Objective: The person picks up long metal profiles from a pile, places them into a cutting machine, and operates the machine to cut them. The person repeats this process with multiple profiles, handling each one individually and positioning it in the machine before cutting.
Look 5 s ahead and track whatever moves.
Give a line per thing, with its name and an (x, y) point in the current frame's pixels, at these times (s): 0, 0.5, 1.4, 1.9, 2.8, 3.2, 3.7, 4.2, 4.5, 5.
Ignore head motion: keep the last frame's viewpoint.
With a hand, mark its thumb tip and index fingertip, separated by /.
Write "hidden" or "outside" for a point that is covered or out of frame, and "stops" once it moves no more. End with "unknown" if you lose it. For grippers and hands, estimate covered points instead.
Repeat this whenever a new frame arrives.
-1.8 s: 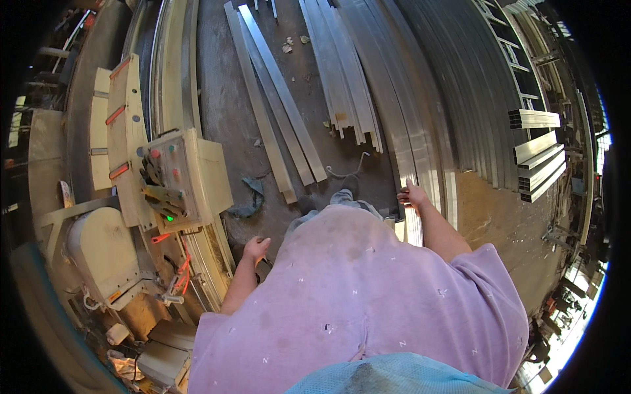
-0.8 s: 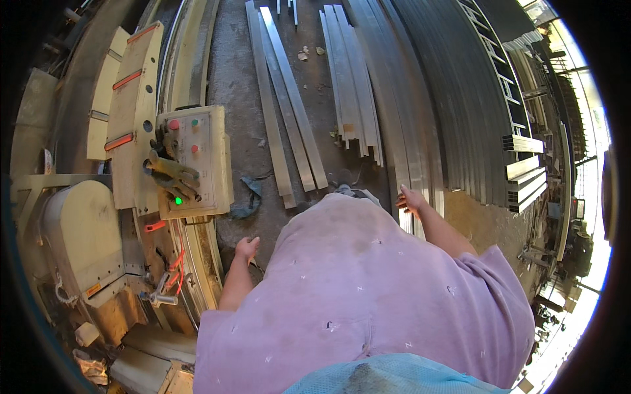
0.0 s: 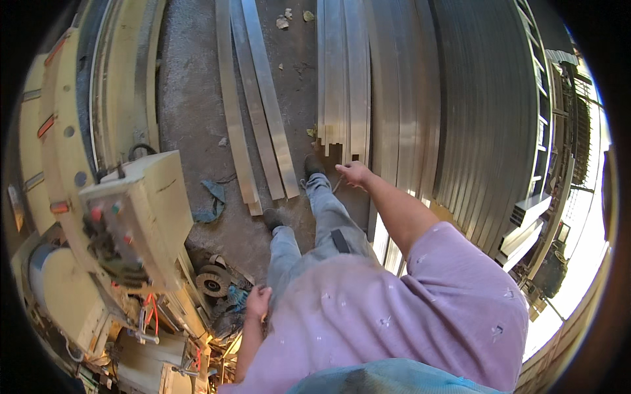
long aluminium profile: hidden hidden hidden hidden (323, 89) (318, 88) (312, 86) (312, 86) (312, 86) (305, 84)
long aluminium profile: hidden (321, 85) (315, 82) (308, 85) (304, 88) (304, 88) (304, 88) (304, 88) (304, 88) (293, 86)
left hand: (270, 289)/(263, 287) (294, 273)/(289, 273) (284, 265)/(278, 267) (279, 266)/(274, 268) (278, 263)/(272, 265) stops
right hand: (336, 165)/(340, 174) (325, 124)/(338, 122) (308, 122)/(317, 119) (306, 132)/(313, 130) (318, 130)/(326, 126) (313, 131)/(321, 128) (322, 128)/(336, 123) (318, 132)/(333, 127) (318, 129)/(333, 127) (296, 124)/(316, 120)

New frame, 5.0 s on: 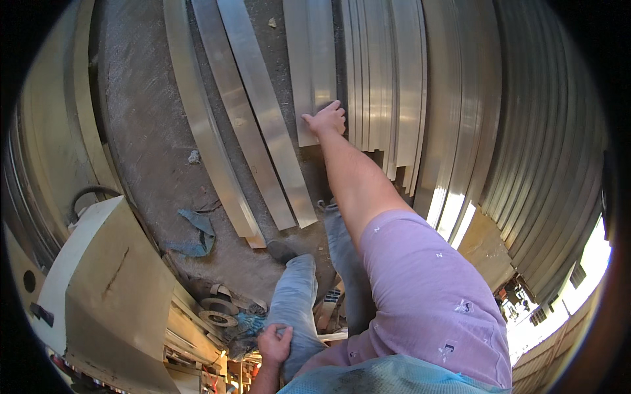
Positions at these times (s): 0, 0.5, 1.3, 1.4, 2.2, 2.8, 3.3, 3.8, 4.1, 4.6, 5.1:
long aluminium profile: (321, 51) (307, 50) (317, 389) (316, 383) hidden hidden hidden hidden hidden hidden outside
long aluminium profile: (298, 54) (293, 54) (283, 215) (282, 215) outside outside outside outside outside (335, 393) (352, 383)
left hand: (291, 329)/(284, 329) (294, 330)/(286, 330) (310, 312)/(293, 280) (305, 321)/(289, 289) outside/(287, 393) outside outside outside/(326, 392) (350, 390)/(332, 387) (354, 377)/(340, 371) (374, 369)/(364, 365)
right hand: (306, 115)/(337, 107) (298, 124)/(325, 112) (302, 355)/(296, 322) (301, 344)/(296, 314) outside outside outside unknown

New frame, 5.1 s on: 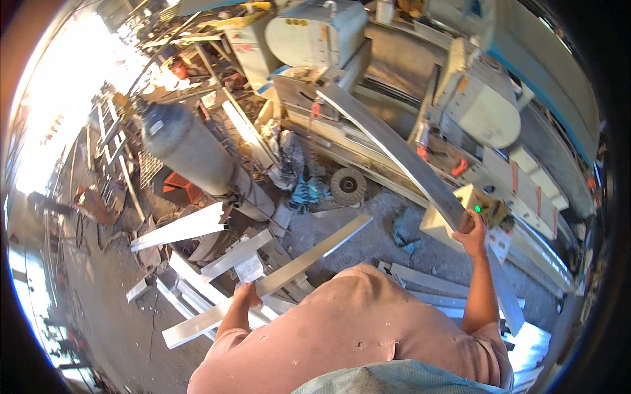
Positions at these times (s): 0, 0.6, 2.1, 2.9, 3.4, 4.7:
long aluminium profile: (442, 197) (426, 121) (407, 101) stops
long aluminium profile: (268, 284) (270, 299) (300, 285) (285, 288) (279, 260) (269, 256)
left hand: (258, 304)/(253, 289) (270, 315)/(260, 303) (303, 308)/(285, 305) (289, 310)/(274, 305) (264, 315)/(261, 297) (246, 290)/(240, 283)
right hand: (456, 234)/(468, 212) (440, 143)/(444, 123) (419, 119)/(420, 113) (392, 129)/(395, 125) (340, 176)/(342, 183) (332, 140)/(325, 150)

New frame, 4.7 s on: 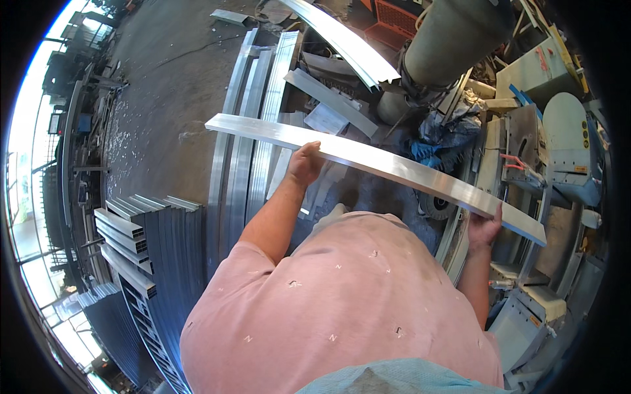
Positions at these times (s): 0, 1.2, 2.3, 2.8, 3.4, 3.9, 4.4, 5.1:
long aluminium profile: (370, 160) (386, 168) (300, 120) outside (372, 137) (381, 166) (400, 154) (412, 190)
left hand: (317, 144)/(320, 132) (272, 119)/(287, 117) (257, 114)/(269, 94) (291, 134)/(288, 94) (306, 136)/(318, 110) (372, 169)/(396, 156) (341, 105)/(317, 79) (330, 69)/(337, 67)
right hand: (503, 204)/(490, 193) (498, 226)/(485, 217) (481, 231)/(473, 231) (455, 235)/(450, 236) (437, 234)/(448, 215) (403, 221)/(424, 181) (439, 252)/(462, 227) (441, 292)/(467, 269)

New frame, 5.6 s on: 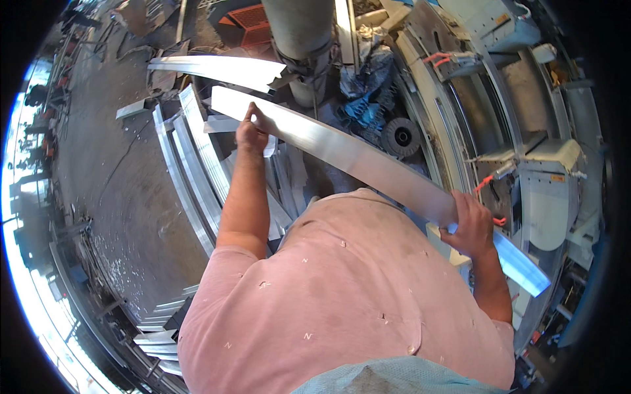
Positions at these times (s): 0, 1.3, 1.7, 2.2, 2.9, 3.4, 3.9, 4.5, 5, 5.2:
long aluminium profile: (375, 168) (472, 201) (503, 168) (470, 143) (435, 118) (431, 118) (438, 126) (448, 157) (443, 169) (446, 170)
left hand: (252, 112)/(255, 102) (302, 122)/(302, 128) (322, 163)/(317, 162) (431, 147)/(427, 137) (445, 140)/(444, 139) (441, 140)/(440, 139) (441, 133)/(438, 131) (438, 127)/(440, 128) (438, 134)/(440, 137) (442, 129)/(441, 133)
right hand: (446, 227)/(455, 192) (482, 243)/(499, 217) (506, 212)/(520, 194) (474, 179)/(483, 158) (496, 121)/(507, 116) (499, 126)/(508, 122) (490, 114)/(510, 112) (443, 196)/(466, 178) (441, 212)/(444, 199) (441, 228)/(448, 208)

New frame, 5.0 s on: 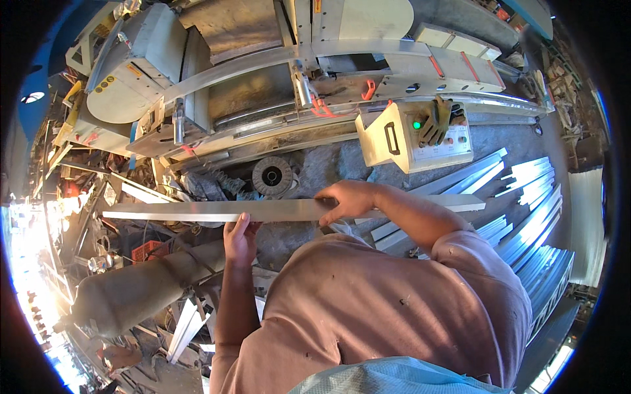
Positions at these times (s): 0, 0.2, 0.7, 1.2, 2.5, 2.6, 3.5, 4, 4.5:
long aluminium profile: (281, 210) (282, 208) (279, 195) (276, 193) (260, 141) (258, 137) (262, 88) (271, 61) (282, 57)
left hand: (243, 213)/(247, 208) (238, 207)/(243, 206) (202, 195)/(215, 193) (195, 195)/(206, 186) (238, 143)/(240, 135) (234, 139)/(237, 132) (184, 113)/(192, 106) (234, 75)/(235, 75) (225, 77)/(228, 82)
right hand: (325, 226)/(319, 200) (343, 228)/(330, 197) (378, 202)/(371, 178) (374, 204)/(369, 175) (387, 144)/(370, 133) (390, 139)/(374, 129) (421, 92)/(406, 66) (382, 59)/(367, 39) (361, 56)/(351, 37)

